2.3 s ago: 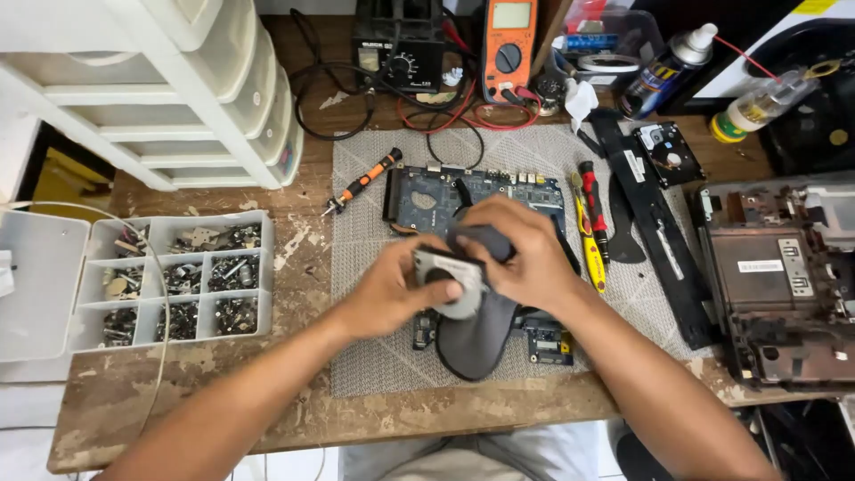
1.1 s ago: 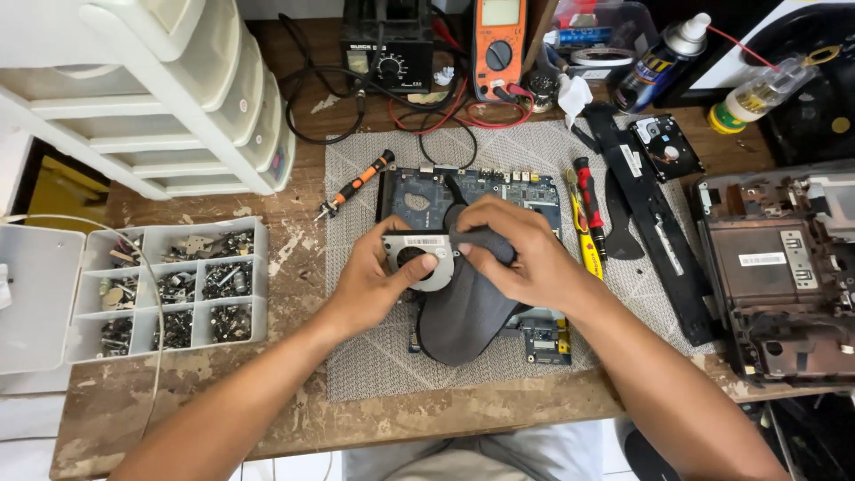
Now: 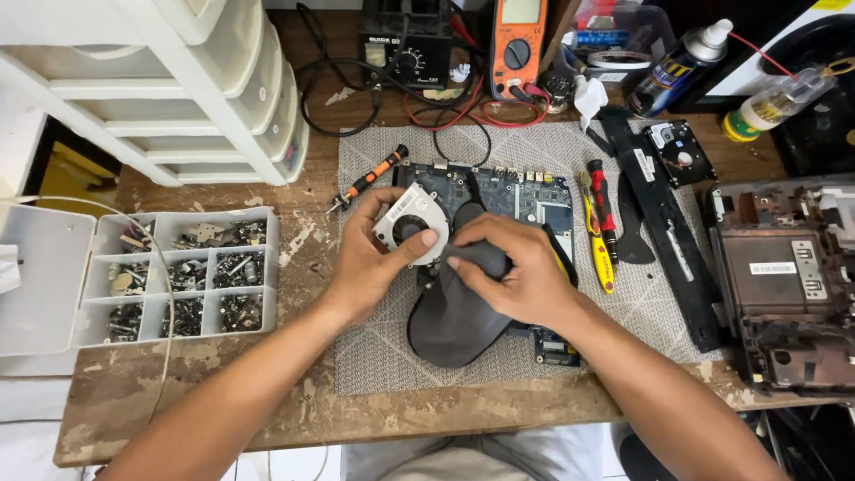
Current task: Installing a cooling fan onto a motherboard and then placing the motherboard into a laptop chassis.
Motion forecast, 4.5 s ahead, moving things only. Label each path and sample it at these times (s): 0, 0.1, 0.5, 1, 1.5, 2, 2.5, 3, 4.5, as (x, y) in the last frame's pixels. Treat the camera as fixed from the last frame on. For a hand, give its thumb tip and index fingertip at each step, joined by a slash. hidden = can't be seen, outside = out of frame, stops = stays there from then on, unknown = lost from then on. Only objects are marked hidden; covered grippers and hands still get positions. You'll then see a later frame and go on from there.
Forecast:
black and silver laptop cooling fan: (412, 228) (413, 230) (407, 229) (409, 231) (435, 265) (434, 261) (441, 279) (444, 293) (417, 239)
gray and yellow microfiber cloth: (462, 302) (464, 299) (460, 296) (457, 297) (470, 300) (487, 303) (486, 308) (491, 310) (474, 284)
left hand: (432, 231)/(411, 201) (432, 240)/(415, 199) (420, 226)/(406, 199) (419, 227)/(420, 208) (450, 279)/(455, 243) (452, 267)/(454, 236) (456, 292)/(467, 253) (464, 303)/(469, 259) (429, 239)/(424, 222)
right hand: (454, 257)/(449, 248) (461, 248)/(458, 238) (447, 266)/(442, 256) (449, 276)/(444, 268) (470, 242)/(459, 236) (472, 250)/(465, 245) (470, 252)/(458, 249) (465, 259)/(454, 252) (474, 232)/(473, 220)

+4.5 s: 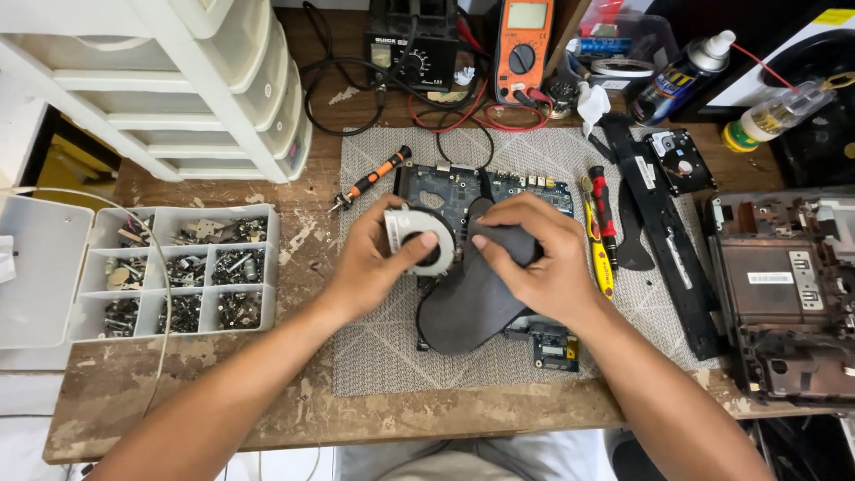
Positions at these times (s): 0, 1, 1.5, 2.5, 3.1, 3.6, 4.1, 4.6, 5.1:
black and silver laptop cooling fan: (419, 242) (416, 252) (418, 257) (424, 263) (436, 268) (424, 260) (421, 256) (414, 241) (416, 245)
gray and yellow microfiber cloth: (476, 287) (475, 305) (474, 306) (479, 319) (483, 311) (482, 304) (478, 311) (482, 321) (480, 320)
left hand: (432, 241)/(427, 225) (433, 242)/(424, 214) (438, 250)/(434, 223) (446, 264)/(446, 236) (458, 275)/(458, 251) (445, 262)/(441, 239) (441, 256)/(432, 232) (426, 233)/(413, 220) (423, 233)/(410, 223)
right hand: (477, 236)/(476, 224) (463, 254)/(458, 247) (469, 249)/(460, 244) (469, 260)/(460, 255) (477, 259)/(471, 251) (477, 251)/(469, 243) (471, 256)/(467, 248) (458, 274)/(450, 265) (459, 271)/(454, 263)

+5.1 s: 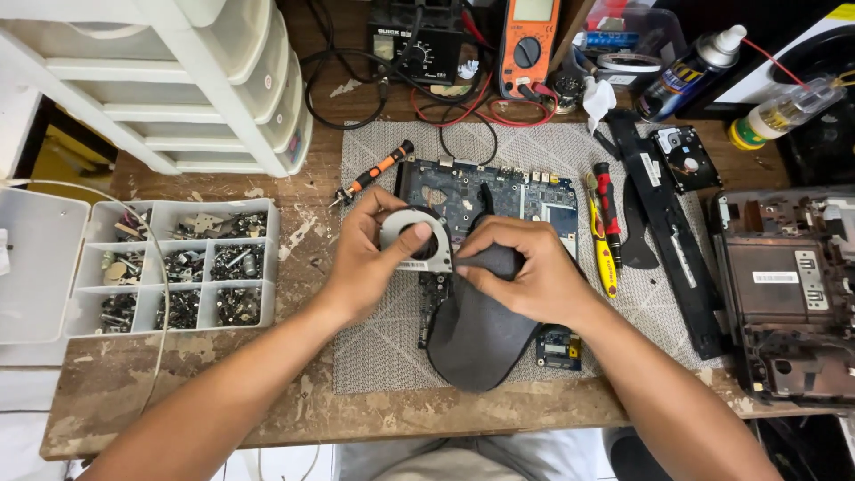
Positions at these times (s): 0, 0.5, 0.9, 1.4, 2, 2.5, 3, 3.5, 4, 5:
black and silver laptop cooling fan: (417, 240) (405, 227) (399, 221) (420, 224) (450, 240) (453, 248) (457, 264) (436, 227) (430, 237) (451, 256)
gray and yellow microfiber cloth: (482, 317) (481, 312) (481, 307) (475, 294) (478, 293) (477, 306) (480, 296) (483, 292) (476, 299) (474, 305)
left hand: (424, 229)/(411, 218) (404, 208)/(389, 203) (395, 199)/(387, 198) (397, 208)/(419, 192) (451, 277)/(448, 197) (456, 289)/(458, 214) (453, 301)/(462, 228) (447, 265)/(423, 179) (433, 268)/(439, 197) (449, 301)/(445, 213)
right hand: (461, 268)/(456, 259) (467, 263)/(460, 255) (468, 253)/(462, 248) (475, 236)/(473, 228) (478, 237)/(471, 229) (466, 261)/(461, 257) (479, 232)/(475, 223) (480, 234)/(480, 223) (478, 253)/(470, 245) (465, 269)/(464, 264)

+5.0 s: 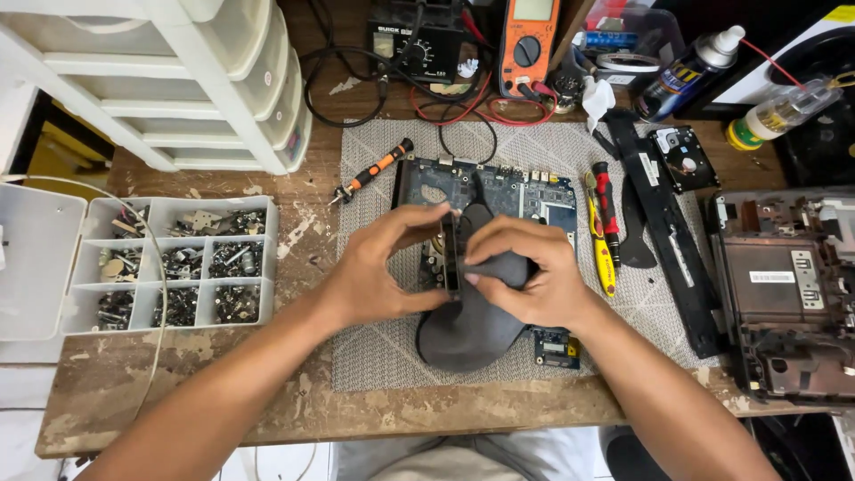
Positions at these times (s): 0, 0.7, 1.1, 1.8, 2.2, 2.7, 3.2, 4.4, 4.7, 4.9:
black and silver laptop cooling fan: (452, 257) (446, 244) (445, 249) (450, 263) (448, 264) (448, 263) (451, 270) (436, 252) stops
gray and yellow microfiber cloth: (474, 306) (478, 307) (505, 283) (506, 308) (487, 302) (494, 290) (481, 300) (497, 292) (490, 299) (489, 303)
left hand: (448, 301)/(446, 213) (453, 291)/(441, 201) (443, 300)/(452, 200) (442, 304)/(461, 219) (449, 307)/(460, 220) (442, 300)/(460, 213) (453, 310)/(468, 228) (417, 281)/(458, 210) (419, 284)/(447, 205) (424, 285)/(442, 202)
right hand: (465, 270)/(464, 265) (458, 291)/(453, 291) (524, 222)/(517, 218) (482, 271)/(477, 264) (471, 257)/(466, 252) (492, 231)/(490, 226) (468, 255)/(465, 253) (491, 240)/(490, 233) (470, 267)/(464, 266) (468, 281)/(463, 279)

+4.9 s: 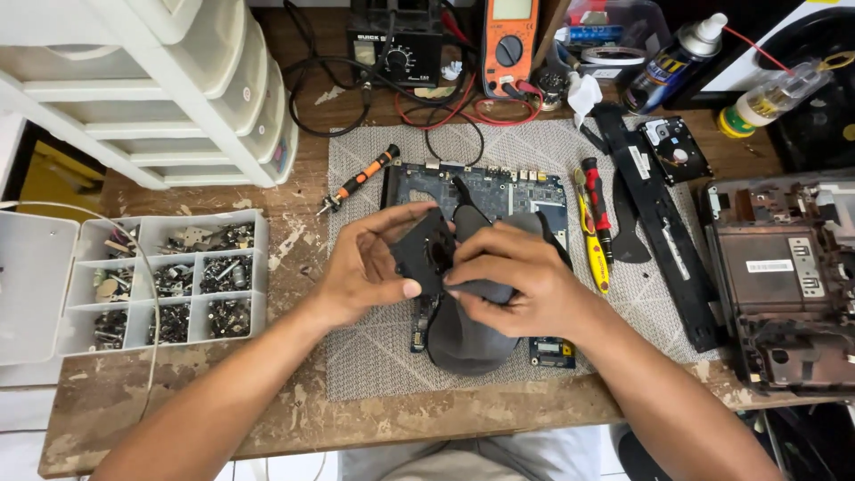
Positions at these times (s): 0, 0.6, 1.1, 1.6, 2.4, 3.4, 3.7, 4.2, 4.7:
black and silver laptop cooling fan: (425, 253) (438, 274) (427, 257) (425, 261) (430, 261) (436, 250) (423, 250) (437, 267) (444, 266)
gray and yellow microfiber cloth: (477, 306) (475, 300) (474, 304) (484, 286) (470, 298) stops
left hand: (411, 291)/(428, 206) (438, 309)/(456, 222) (419, 274)/(447, 205) (399, 273)/(447, 224) (423, 288)/(444, 219) (440, 286)/(443, 216) (411, 274)/(434, 206) (438, 291)/(452, 227) (446, 297)/(443, 234)
right hand: (455, 284)/(449, 283) (462, 242)/(457, 237) (455, 264)/(449, 262) (480, 225)/(479, 217) (457, 247)/(448, 242) (448, 276)/(437, 276) (458, 265)/(451, 265) (457, 247)/(449, 244) (460, 253)/(454, 248)

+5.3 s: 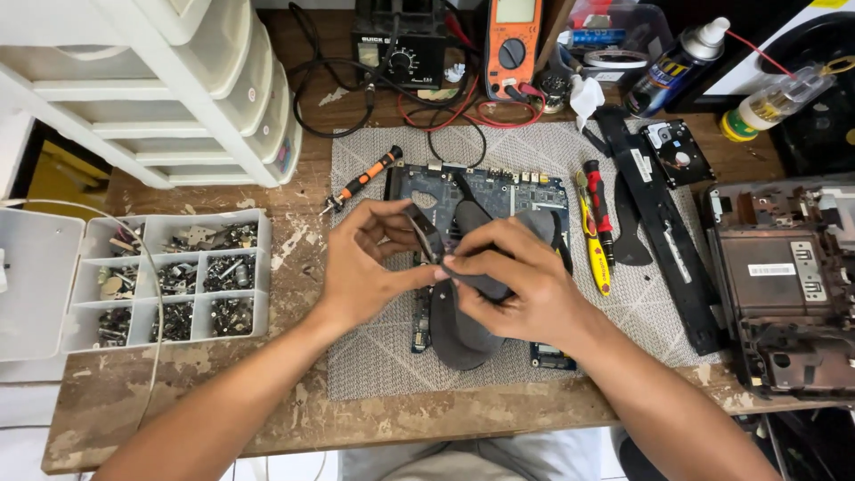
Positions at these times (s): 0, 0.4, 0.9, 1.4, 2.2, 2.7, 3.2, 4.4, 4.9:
black and silver laptop cooling fan: (426, 237) (403, 234) (416, 244) (408, 255) (410, 262) (405, 260) (408, 251) (438, 220) (479, 199)
gray and yellow microfiber cloth: (472, 298) (476, 294) (472, 289) (477, 286) (476, 280) (594, 217) (700, 151) (668, 149) (668, 149)
left hand: (440, 277)/(412, 208) (402, 250)/(397, 197) (405, 260)/(433, 215) (405, 235)/(425, 215) (415, 241)/(426, 204) (409, 237)/(418, 207) (409, 237)/(412, 210) (423, 263)/(425, 198) (391, 239)/(397, 164)
right hand: (458, 272)/(451, 272) (455, 270)/(448, 270) (458, 248)/(454, 245) (462, 246)/(458, 246) (462, 235)/(463, 235) (695, 148)/(705, 141) (806, 94)/(814, 94) (442, 276)/(446, 195) (479, 235)/(490, 154)

